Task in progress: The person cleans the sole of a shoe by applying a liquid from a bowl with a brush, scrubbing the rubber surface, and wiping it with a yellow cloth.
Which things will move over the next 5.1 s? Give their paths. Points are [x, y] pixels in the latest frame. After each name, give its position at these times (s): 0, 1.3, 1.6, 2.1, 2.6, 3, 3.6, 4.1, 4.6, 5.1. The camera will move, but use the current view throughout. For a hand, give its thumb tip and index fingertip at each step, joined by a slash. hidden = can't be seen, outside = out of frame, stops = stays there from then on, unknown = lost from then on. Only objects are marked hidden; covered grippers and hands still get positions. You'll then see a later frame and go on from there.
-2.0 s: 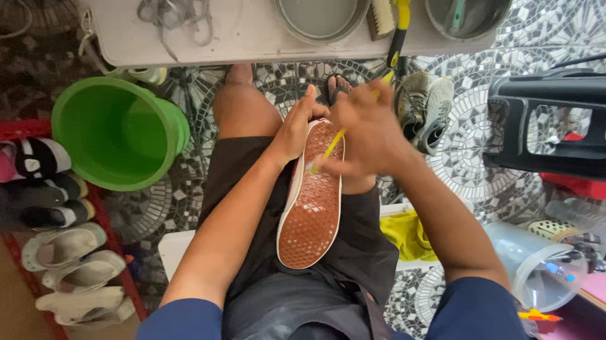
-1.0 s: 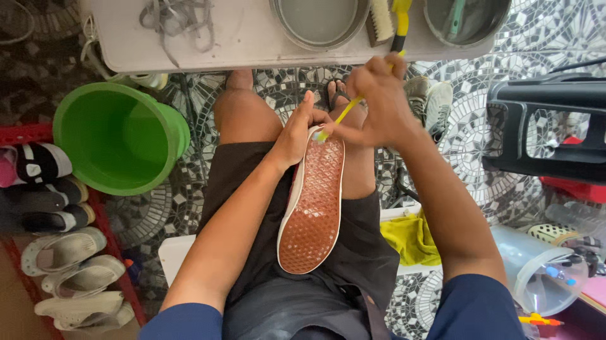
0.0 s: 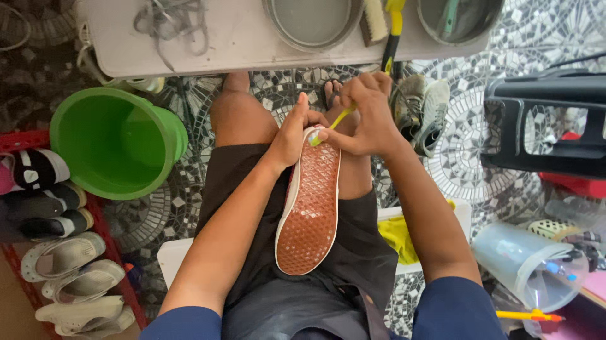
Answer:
yellow toothbrush: [348, 110] [360, 110] [366, 127] [350, 179] [345, 201] [338, 190] [309, 220] [339, 209] [366, 215] [341, 241]
left hand: [304, 97]/[332, 136] [302, 98]/[336, 137] [303, 98]/[339, 135] [300, 103]/[338, 140] [302, 101]/[331, 142] [302, 100]/[332, 142] [305, 110]/[329, 149] [302, 105]/[328, 147] stops
right hand: [322, 135]/[347, 107] [335, 130]/[366, 104] [332, 156]/[365, 117] [325, 211]/[343, 175] [323, 239]/[336, 200] [312, 215]/[333, 182] [282, 246]/[305, 215] [307, 226]/[334, 200] [329, 212]/[371, 204] [300, 253]/[336, 236]

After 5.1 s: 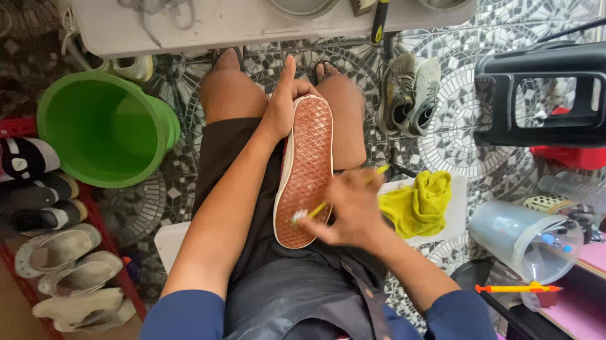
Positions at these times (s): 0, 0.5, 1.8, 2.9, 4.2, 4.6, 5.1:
yellow toothbrush: [338, 196] [343, 198] outside stops
yellow cloth: [418, 205] [418, 205] [418, 205] [309, 117] [305, 145] [292, 59] [295, 71]
left hand: [294, 63]/[323, 108] [294, 63]/[326, 106] [289, 55]/[322, 101] [283, 60]/[319, 104] [273, 56]/[322, 96] [275, 61]/[300, 81] [273, 38]/[306, 72]
right hand: [299, 219]/[333, 200] [305, 224]/[338, 201] [434, 17]/outside [313, 149]/[333, 123] [305, 180]/[312, 164] [299, 90]/[311, 64] [292, 113]/[304, 91]

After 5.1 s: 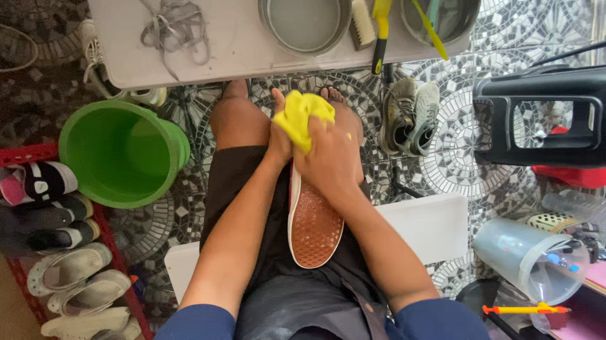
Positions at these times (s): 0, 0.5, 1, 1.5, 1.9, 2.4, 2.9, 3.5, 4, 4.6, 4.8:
yellow cloth: [303, 117] [311, 217] [297, 182] [308, 132] [305, 132] [313, 200] [311, 143] [306, 166] [327, 223] [317, 105] [313, 105]
left hand: [282, 78]/[311, 107] [284, 92]/[320, 127] [284, 89]/[327, 119] [285, 87]/[307, 89] [277, 90]/[320, 121] [288, 90]/[328, 122] [282, 87]/[327, 117] [286, 93]/[326, 120] [287, 94]/[324, 124] [290, 90]/[305, 89] [290, 98]/[291, 85]
right hand: [299, 142]/[310, 122] [307, 252]/[317, 237] [311, 195]/[309, 175] [314, 112]/[318, 92] [297, 162]/[306, 126] [318, 228]/[312, 204] [309, 155]/[303, 140] [310, 189]/[307, 167] [323, 241]/[326, 221] [314, 112]/[323, 103] [310, 115]/[318, 102]

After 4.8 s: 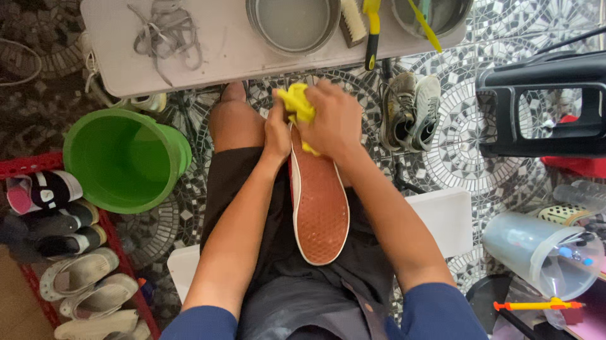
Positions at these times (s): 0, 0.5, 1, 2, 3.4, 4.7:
red sneaker with brown waffle sole: [317, 192] [316, 190] [324, 182] [310, 221] [304, 208] [306, 213]
yellow cloth: [297, 105] [302, 204] [379, 245] [320, 123] [303, 164] [316, 133]
left hand: [281, 99]/[282, 86] [278, 93]/[319, 118] [268, 87]/[303, 111] [277, 181]/[296, 192] [275, 113]/[314, 143] [317, 157]/[315, 142]
right hand: [299, 115]/[307, 102] [310, 229]/[306, 209] [382, 253]/[393, 231] [320, 121]/[324, 120] [312, 171]/[306, 163] [315, 132]/[315, 123]

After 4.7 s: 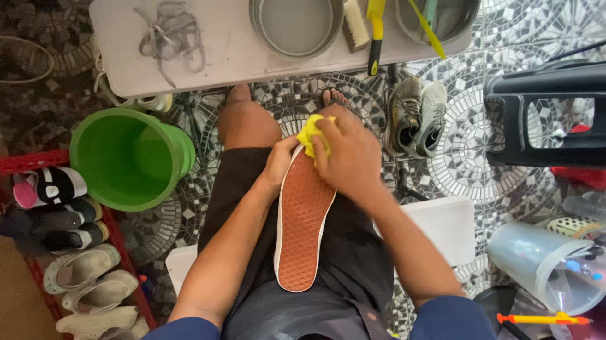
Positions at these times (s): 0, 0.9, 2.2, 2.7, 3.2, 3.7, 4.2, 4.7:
yellow cloth: [315, 135] [316, 135] [309, 149] [298, 164] [309, 203] [343, 201] [316, 188] [312, 248]
left hand: [317, 159]/[316, 144] [305, 139]/[314, 135] [309, 136]/[311, 145] [310, 133]/[313, 144] [317, 134]/[319, 150] [311, 130]/[315, 138] [311, 138]/[313, 146] [309, 149]/[302, 121]
right hand: [314, 134]/[314, 125] [307, 121]/[308, 111] [301, 165]/[306, 158] [296, 178]/[294, 165] [279, 231]/[285, 227] [335, 186]/[347, 170] [308, 162]/[319, 163] [295, 263]/[308, 266]

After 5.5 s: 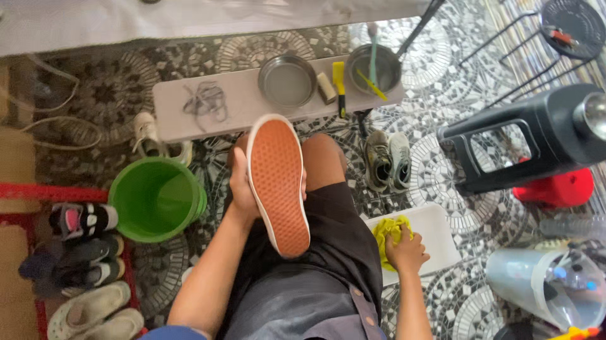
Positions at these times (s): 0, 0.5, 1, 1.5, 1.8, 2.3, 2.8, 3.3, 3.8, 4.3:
red sneaker with brown waffle sole: [278, 185] [283, 152] [296, 157] [298, 174] [294, 180] [278, 171] [267, 170] [273, 163] stops
yellow toothbrush: [372, 85] [372, 85] [372, 85] [372, 85] [372, 85] [372, 85] [372, 85] [382, 94] [397, 90] [381, 112]
yellow cloth: [391, 239] [401, 252] stops
left hand: [235, 150]/[301, 163] [234, 117]/[306, 113] [247, 127]/[282, 101] [255, 145]/[292, 133] [258, 149]/[284, 139] [256, 113]/[287, 115] [237, 132]/[271, 126] [245, 118]/[280, 122] [253, 115]/[289, 113] [253, 116]/[293, 114]
right hand: [389, 234]/[404, 225] [331, 230]/[351, 193] [286, 229]/[320, 191] [291, 243]/[323, 208] [286, 251]/[319, 210] [273, 228]/[305, 183] [335, 170]/[342, 145] [384, 107]/[394, 98] [403, 110]/[404, 108] [389, 131]/[388, 128]

